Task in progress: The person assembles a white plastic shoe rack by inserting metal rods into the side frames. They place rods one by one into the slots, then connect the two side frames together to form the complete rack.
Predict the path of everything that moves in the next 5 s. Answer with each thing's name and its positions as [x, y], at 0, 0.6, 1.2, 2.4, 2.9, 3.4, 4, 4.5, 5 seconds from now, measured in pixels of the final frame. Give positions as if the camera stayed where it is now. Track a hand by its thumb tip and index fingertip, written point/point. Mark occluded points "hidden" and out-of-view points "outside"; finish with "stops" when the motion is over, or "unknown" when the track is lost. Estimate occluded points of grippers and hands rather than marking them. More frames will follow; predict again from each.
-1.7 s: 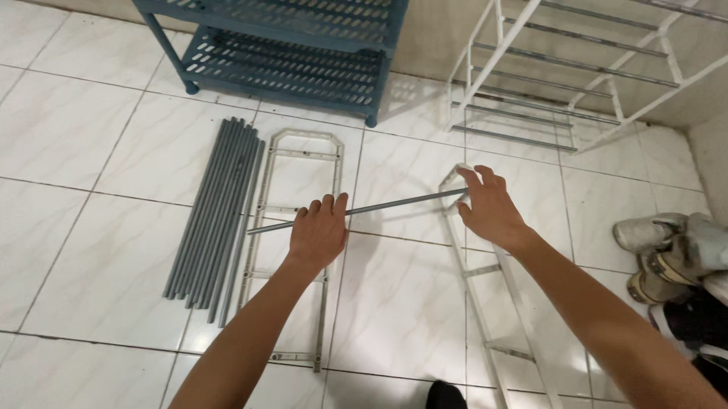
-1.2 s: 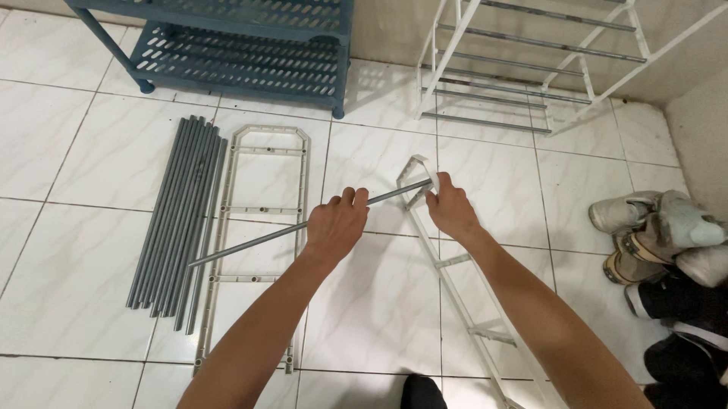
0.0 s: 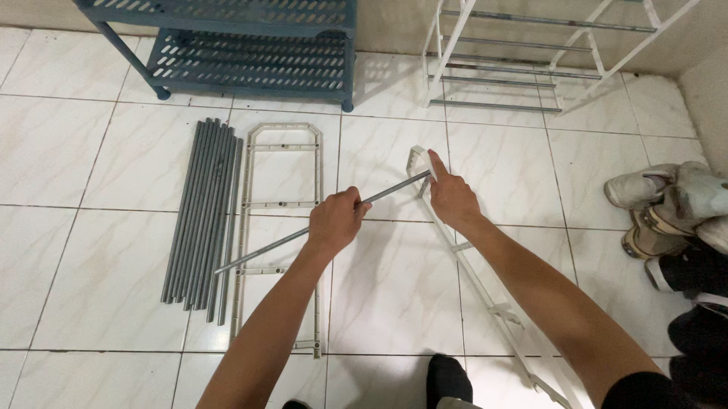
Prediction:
gray metal rod: [323, 224] [322, 230] [310, 230] [269, 247] [315, 201] [299, 212] [208, 219] [212, 226] [205, 231]
white plastic side frame: [483, 276] [482, 275] [475, 275] [446, 276] [425, 276] [402, 276] [366, 262] [340, 252] [341, 256]
left hand: [368, 207]/[353, 211] [364, 210]/[350, 213] [357, 217]/[339, 210] [307, 224]/[295, 231] [319, 198]/[314, 196] [312, 218]/[301, 211] [218, 230]/[212, 228] [224, 229]/[219, 229] [229, 228]/[222, 221]
right hand: [432, 183]/[433, 151] [431, 184]/[422, 151] [421, 182]/[412, 148] [384, 184]/[372, 150] [347, 190]/[344, 187] [303, 175]/[313, 181] [277, 187]/[281, 185] [266, 196]/[266, 189] [270, 197]/[268, 190]

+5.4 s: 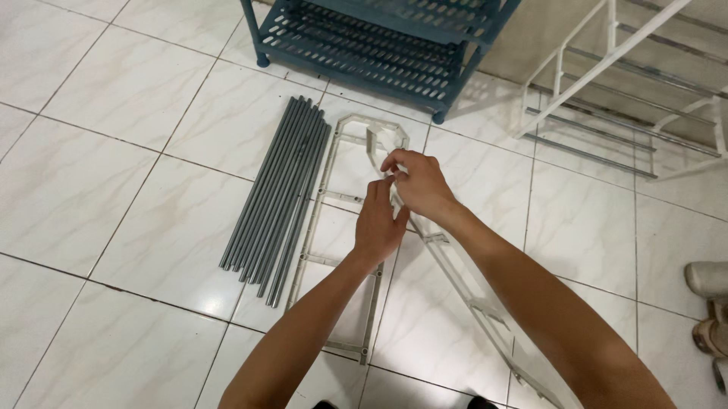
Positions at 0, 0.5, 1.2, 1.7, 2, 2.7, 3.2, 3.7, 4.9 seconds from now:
white plastic side frame: [455, 270] [457, 255] [393, 239] [375, 229] [367, 223] [363, 223] [352, 218] stops
white plastic side frame: [346, 232] [346, 232] [346, 232] [346, 232] [346, 232] [346, 232] [351, 221] [341, 218] [347, 217]
left hand: [408, 207]/[394, 177] [442, 236]/[431, 216] [380, 205]/[373, 201] [337, 236]/[323, 232] [327, 225]/[318, 222] [324, 240]/[312, 226] [303, 257]/[303, 232] [295, 247]/[294, 223] [385, 230]/[391, 226]
right hand: [403, 176]/[386, 170] [453, 117]/[440, 110] [428, 216]/[437, 195] [415, 217]/[425, 205] [399, 219]/[414, 208] [387, 251]/[403, 234] [377, 247]/[393, 232] [369, 246]/[385, 224] [398, 234]/[397, 218]

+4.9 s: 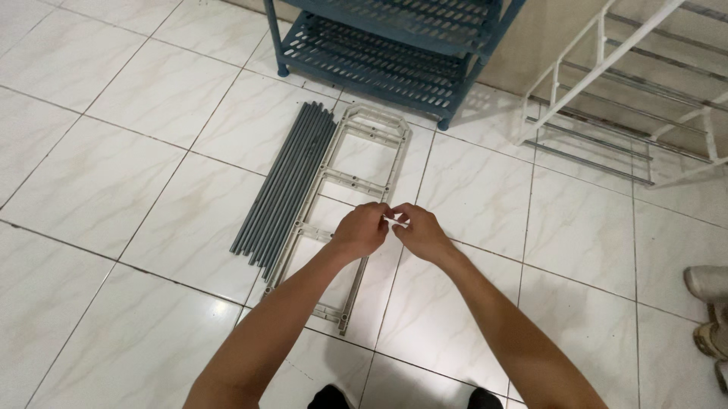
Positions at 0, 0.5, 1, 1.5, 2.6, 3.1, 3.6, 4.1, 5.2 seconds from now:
white shoe rack with metal rods: [631, 91] [631, 91] [631, 91] [631, 91] outside [658, 116] [599, 145] [549, 167] [530, 174]
gray metal rod: hidden hidden hidden hidden outside [686, 67] [611, 124] [540, 196] [515, 230]
left hand: [382, 223]/[387, 219] [445, 207]/[451, 206] [540, 187]/[542, 186] [675, 133]/[682, 127] [658, 116]/[657, 113] [571, 168]/[559, 168] [569, 173]/[562, 166] [513, 219]/[502, 212] [488, 237]/[483, 228]
right hand: [394, 227]/[394, 213] [486, 215]/[486, 199] [555, 199]/[548, 183] [706, 128]/[722, 93] [716, 134]/outside [660, 185]/[674, 124] [583, 224]/[599, 172] [537, 241]/[543, 227] [544, 265]/[529, 250]

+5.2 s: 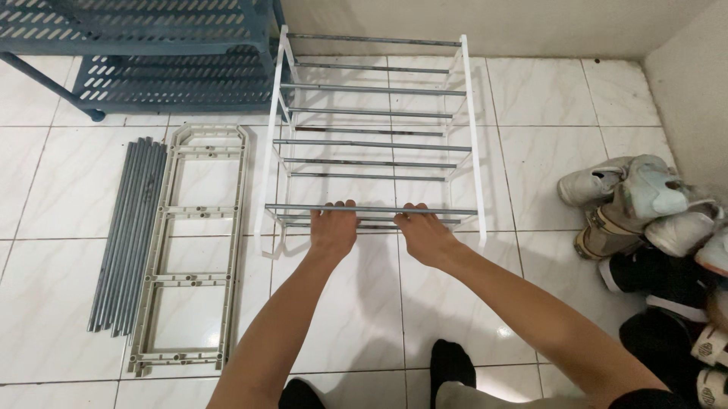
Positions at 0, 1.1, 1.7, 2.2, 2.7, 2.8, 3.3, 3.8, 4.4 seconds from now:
left hand: [355, 221]/[349, 213] [409, 227]/[399, 214] [415, 221]/[393, 221] [419, 224]/[409, 214] [423, 218]/[411, 217] [425, 218]/[411, 218] [428, 221]/[410, 220] [423, 213]/[410, 217] [419, 222]/[411, 213]
right hand: [416, 233]/[401, 221] [467, 226]/[463, 211] [471, 222]/[468, 214] stops

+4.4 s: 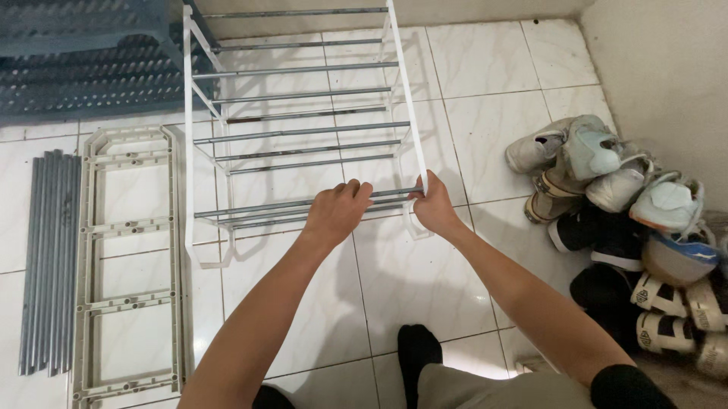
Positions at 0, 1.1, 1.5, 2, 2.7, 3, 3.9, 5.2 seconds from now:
gray metal rod: [307, 202] [324, 201] [314, 207] [329, 196] [332, 195] [334, 199] [343, 207] [346, 192]
left hand: [369, 203]/[359, 195] [388, 192]/[371, 194] [369, 202]/[358, 186] [282, 206]/[277, 190] [225, 230]/[203, 204] [219, 227]/[208, 204] [221, 231]/[213, 212] [232, 230]/[230, 214]
right hand: [421, 194]/[419, 188] [419, 193]/[424, 176] [398, 197]/[388, 167] [343, 205]/[325, 184] [235, 218]/[227, 204] [234, 220]/[235, 212] [235, 216]/[245, 227] [243, 221]/[253, 227]

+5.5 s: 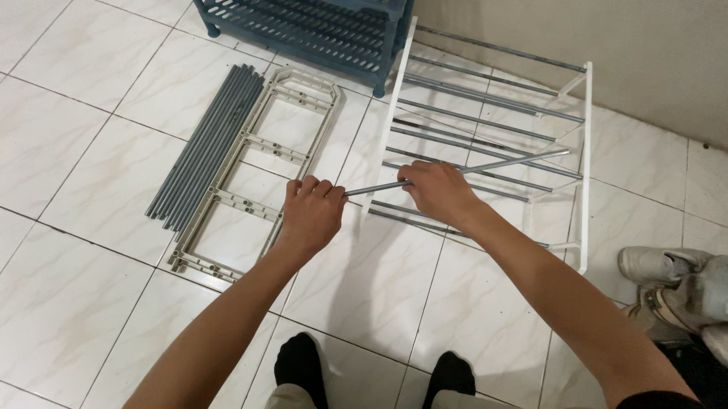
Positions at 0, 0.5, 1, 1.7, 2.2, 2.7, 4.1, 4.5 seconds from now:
white shoe rack with metal rods: [487, 145] [487, 145] [487, 145] [486, 142] [493, 148] [516, 174] [498, 169] [498, 169]
gray metal rod: [455, 173] [419, 169] [368, 137] [330, 180] [341, 196] [342, 199] [419, 142] [502, 141]
left hand: [344, 198]/[340, 195] [368, 193]/[362, 187] [345, 184]/[343, 167] [326, 201]/[324, 186] [331, 219]/[334, 205] [334, 222]/[337, 209] [413, 174]/[415, 152] [485, 194]/[488, 173]
right hand: [406, 188]/[404, 183] [378, 188]/[374, 189] [373, 177]/[370, 148] [375, 184]/[375, 171] [384, 194]/[386, 192] [396, 221]/[400, 216] [422, 145]/[414, 155] [498, 154]/[493, 159]

